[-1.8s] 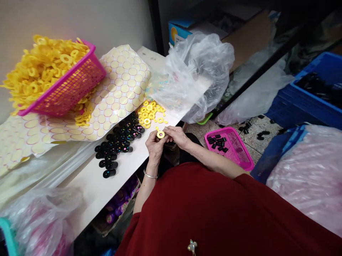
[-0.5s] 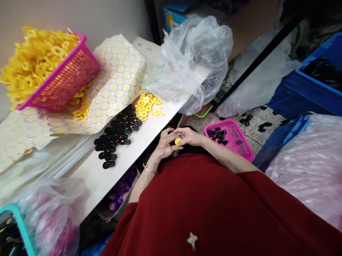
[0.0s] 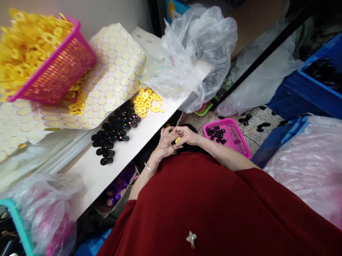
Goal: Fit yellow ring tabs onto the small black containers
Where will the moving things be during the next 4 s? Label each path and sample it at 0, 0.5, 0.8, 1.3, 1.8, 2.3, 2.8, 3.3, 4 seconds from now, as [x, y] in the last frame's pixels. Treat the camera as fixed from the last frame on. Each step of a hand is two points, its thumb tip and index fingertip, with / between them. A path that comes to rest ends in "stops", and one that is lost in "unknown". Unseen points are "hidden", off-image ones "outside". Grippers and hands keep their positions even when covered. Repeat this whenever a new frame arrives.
small black container: hidden hidden hidden [141, 125] [142, 125] [143, 125] [142, 124] [143, 124] [148, 123]
left hand: [182, 146]/[182, 141] [136, 125]/[128, 122] [135, 122]/[131, 123] [144, 125]/[142, 124] [147, 124]/[137, 119] [148, 124]/[142, 120] [149, 124]/[143, 119] [151, 125]/[144, 120] [155, 124]/[148, 118]
right hand: [177, 146]/[174, 136] [167, 129]/[170, 125] [162, 115]/[163, 116] [158, 113]/[160, 112] [161, 112]/[161, 111] [161, 118]/[162, 119] [191, 129]/[193, 133] [206, 125]/[208, 127] [156, 112]/[156, 109]

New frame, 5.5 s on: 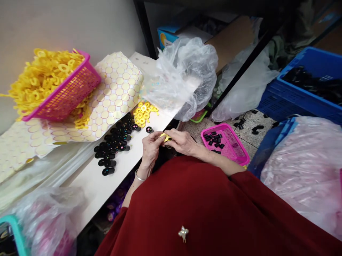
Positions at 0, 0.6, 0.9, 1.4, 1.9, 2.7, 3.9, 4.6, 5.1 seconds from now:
small black container: [149, 129] hidden hidden hidden hidden hidden [158, 131] [156, 132] [156, 132]
yellow ring tab: [165, 137] [149, 129] [149, 130] [151, 130] [151, 130] [151, 128] [160, 129] stops
left hand: [166, 135]/[164, 134] [141, 131]/[141, 131] [144, 129]/[146, 128] [149, 126]/[150, 128] [149, 125]/[151, 127] unknown
right hand: [166, 141]/[164, 138] [149, 131]/[147, 130] [148, 131]/[148, 130] [149, 127]/[150, 131] [150, 126]/[151, 130] [156, 128]/[157, 128] [157, 133]/[157, 128] [155, 137]/[153, 130] [158, 135]/[152, 128]

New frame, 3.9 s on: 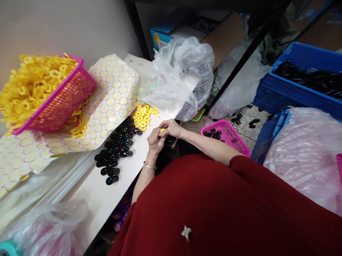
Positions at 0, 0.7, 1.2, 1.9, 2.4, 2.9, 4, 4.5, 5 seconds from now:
right hand: [160, 135]/[159, 130] [159, 140]/[155, 133] [162, 137]/[154, 131] [158, 137]/[157, 132] [160, 140]/[154, 135] [156, 135]/[154, 135] [156, 138]/[155, 134] [158, 135]/[156, 129] [158, 134]/[157, 131]

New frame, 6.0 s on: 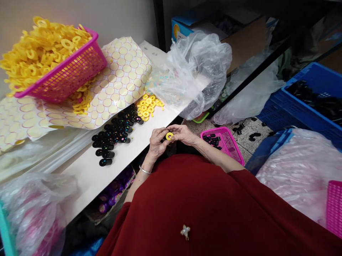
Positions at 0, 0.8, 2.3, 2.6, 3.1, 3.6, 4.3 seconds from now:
small black container: [168, 137] hidden [162, 136] [159, 133] [152, 128] stops
yellow ring tab: [169, 136] [174, 139] [165, 134] [161, 131] [153, 125] stops
left hand: [172, 138]/[169, 132] [175, 143]/[175, 143] [167, 135]/[165, 131] [165, 133]/[161, 128] [158, 128]/[153, 123] [159, 128]/[153, 123] [159, 128]/[156, 125]
right hand: [170, 139]/[167, 130] [170, 143]/[166, 138] [166, 134]/[167, 136] [165, 127]/[165, 130] [161, 118]/[161, 122] [161, 119]/[161, 121] [154, 126]/[154, 130]

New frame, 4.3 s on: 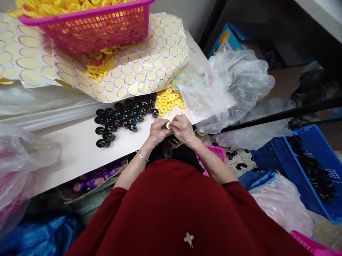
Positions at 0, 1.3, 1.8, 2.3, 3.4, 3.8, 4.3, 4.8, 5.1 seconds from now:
small black container: [167, 127] [169, 128] hidden hidden [182, 144] hidden hidden hidden hidden
yellow ring tab: [169, 125] [171, 126] [171, 128] hidden [185, 143] [181, 133] hidden hidden hidden
small black container: [155, 112] [155, 112] [155, 112] [155, 112] [155, 112] [154, 112] [164, 120] [167, 120] [168, 119]
left hand: [173, 129]/[171, 124] [175, 129]/[171, 125] [175, 131]/[173, 129] [182, 141]/[181, 139] [184, 150]/[183, 140] [158, 116]/[153, 118] [168, 123]/[163, 125] [168, 119]/[165, 117] [169, 120]/[167, 121]
right hand: [170, 125]/[168, 128] [178, 125]/[177, 128] [170, 133]/[175, 127] [174, 143]/[172, 136] [180, 142]/[179, 138] [179, 134]/[181, 131] [182, 109]/[181, 106] [176, 126]/[170, 125] [169, 129]/[167, 125]

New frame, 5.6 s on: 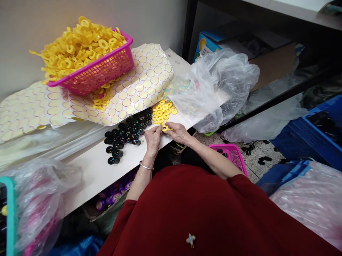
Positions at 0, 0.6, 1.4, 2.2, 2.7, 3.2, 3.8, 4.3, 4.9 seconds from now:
small black container: hidden hidden hidden [174, 143] [177, 150] [179, 152] hidden hidden hidden
yellow ring tab: [165, 128] [166, 130] [165, 128] [176, 141] [179, 148] [181, 150] [182, 143] hidden hidden
small black container: [137, 142] [137, 142] [137, 142] [137, 142] [137, 142] [137, 142] [137, 142] [137, 143] [160, 135]
left hand: [162, 125]/[163, 131] [164, 126]/[165, 127] [166, 128]/[163, 124] [176, 143]/[174, 144] [178, 150]/[179, 149] [182, 152]/[180, 154] [145, 143]/[141, 145] [143, 141]/[139, 142] [164, 136]/[160, 135]
right hand: [165, 131]/[163, 128] [165, 124]/[165, 130] [167, 129]/[169, 129] [176, 147]/[171, 136] [191, 155]/[174, 144] [182, 156]/[174, 148] [180, 145]/[181, 138] [180, 131]/[179, 133] [166, 118]/[166, 116]

